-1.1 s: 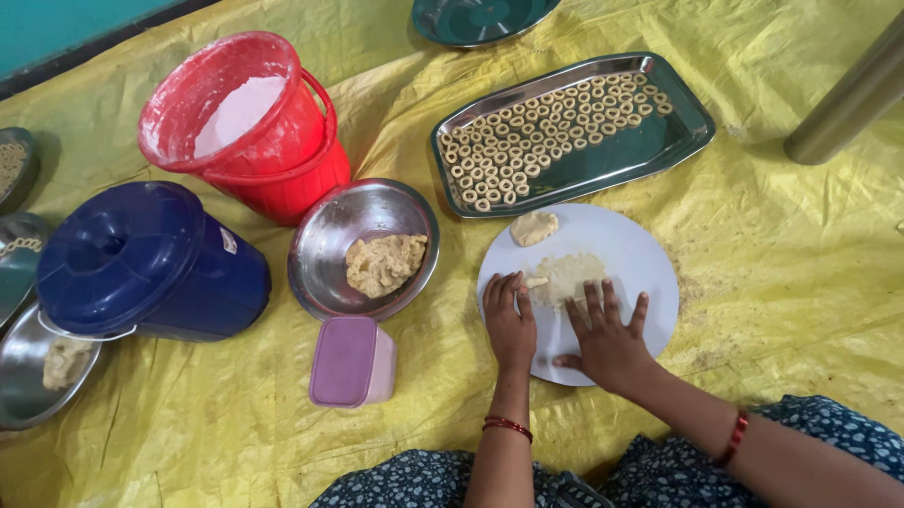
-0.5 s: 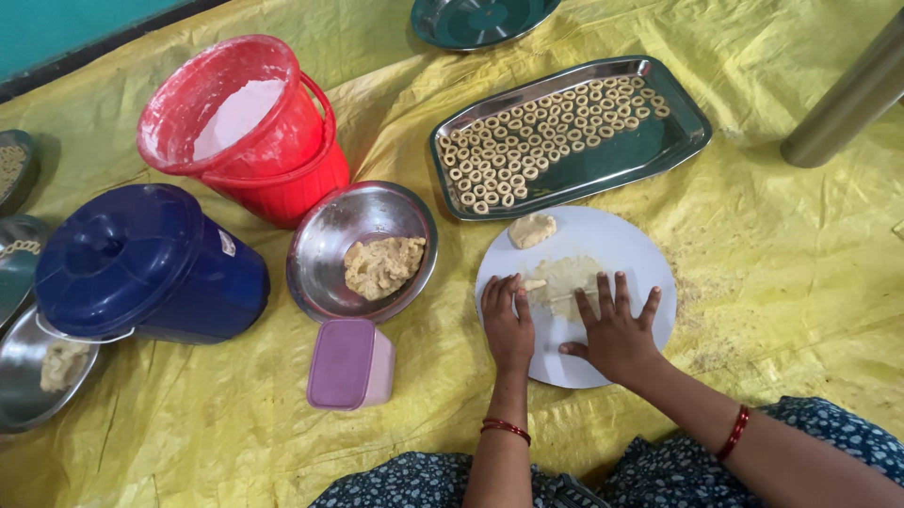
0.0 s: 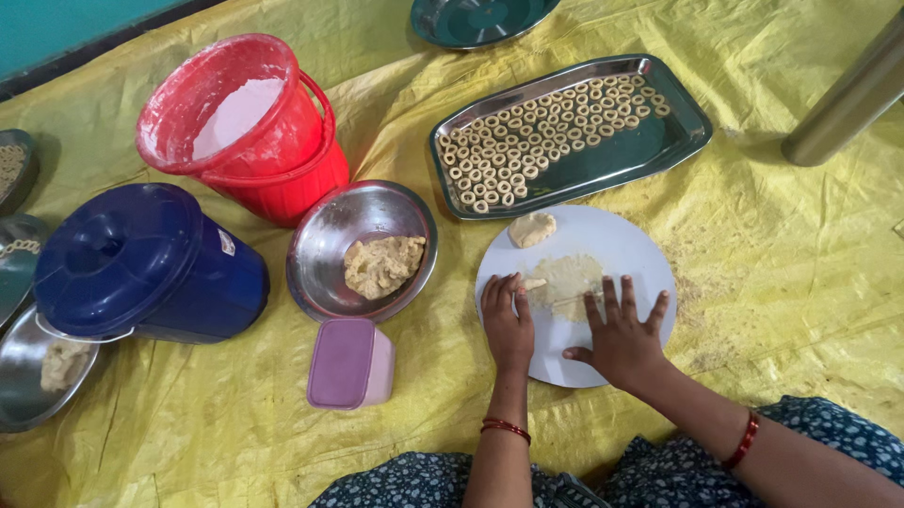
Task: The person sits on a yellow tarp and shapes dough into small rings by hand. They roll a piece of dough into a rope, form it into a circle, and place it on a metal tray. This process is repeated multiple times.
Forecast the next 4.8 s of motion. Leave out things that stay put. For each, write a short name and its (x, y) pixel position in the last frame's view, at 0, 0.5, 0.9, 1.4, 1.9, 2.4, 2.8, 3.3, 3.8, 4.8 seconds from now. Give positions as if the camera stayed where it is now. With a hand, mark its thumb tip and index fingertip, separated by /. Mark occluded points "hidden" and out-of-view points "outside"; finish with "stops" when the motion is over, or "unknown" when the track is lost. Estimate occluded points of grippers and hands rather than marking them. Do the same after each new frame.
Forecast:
left hand: (521, 288)/(519, 277) (520, 290)/(518, 278) (511, 281)/(508, 270) (549, 295)/(562, 291) (564, 286)/(563, 277) (558, 282)/(561, 274) (561, 282)/(565, 276) (566, 288)/(570, 290) (570, 295)/(555, 273) (561, 293)/(557, 275)
right hand: (567, 353)/(592, 295) (603, 286)/(616, 248) (597, 291)/(593, 285) (593, 296)/(594, 290) (589, 285)/(576, 265) (582, 286)/(574, 270) (580, 286)/(579, 276) (578, 290)/(573, 268) stops

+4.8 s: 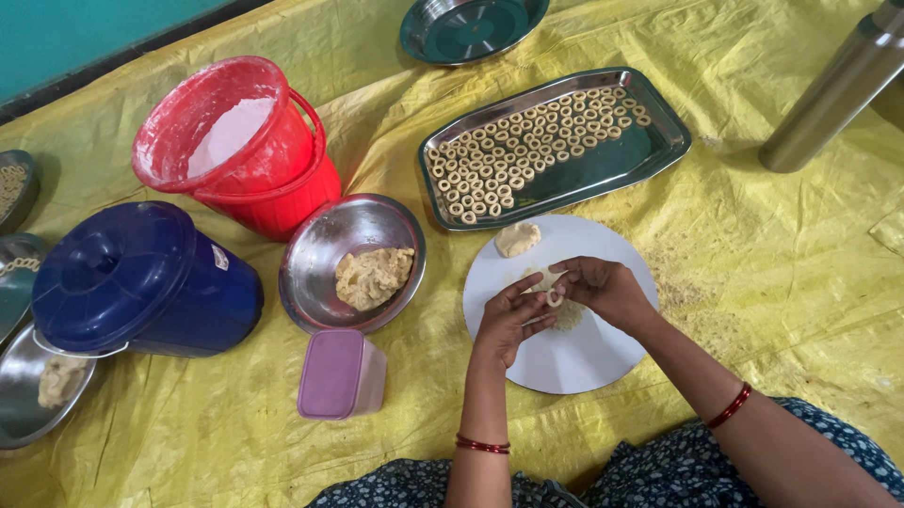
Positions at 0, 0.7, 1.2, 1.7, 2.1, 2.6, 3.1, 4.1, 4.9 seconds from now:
dough rope: (512, 292) (512, 292) (512, 292) (512, 292) (512, 292) (512, 292) (512, 292) (532, 269) hidden
small dough ring: (554, 298) (551, 302) (549, 299) (525, 243) (515, 190) (520, 196) (520, 191) hidden hidden
left hand: (544, 297)/(541, 279) (550, 302)/(544, 281) (550, 301)/(545, 282) (526, 254)/(523, 243) (511, 192)/(519, 182) (516, 189)/(523, 185) (514, 188)/(528, 180) (531, 268)/(528, 254) (590, 346)/(541, 299)
right hand: (563, 291)/(555, 272) (585, 276)/(570, 254) (583, 278)/(569, 261) (572, 296)/(560, 288) (563, 282)/(554, 280) (553, 277)/(553, 277) (552, 276)/(552, 278) (578, 264)/(571, 261) (585, 260)/(577, 251)

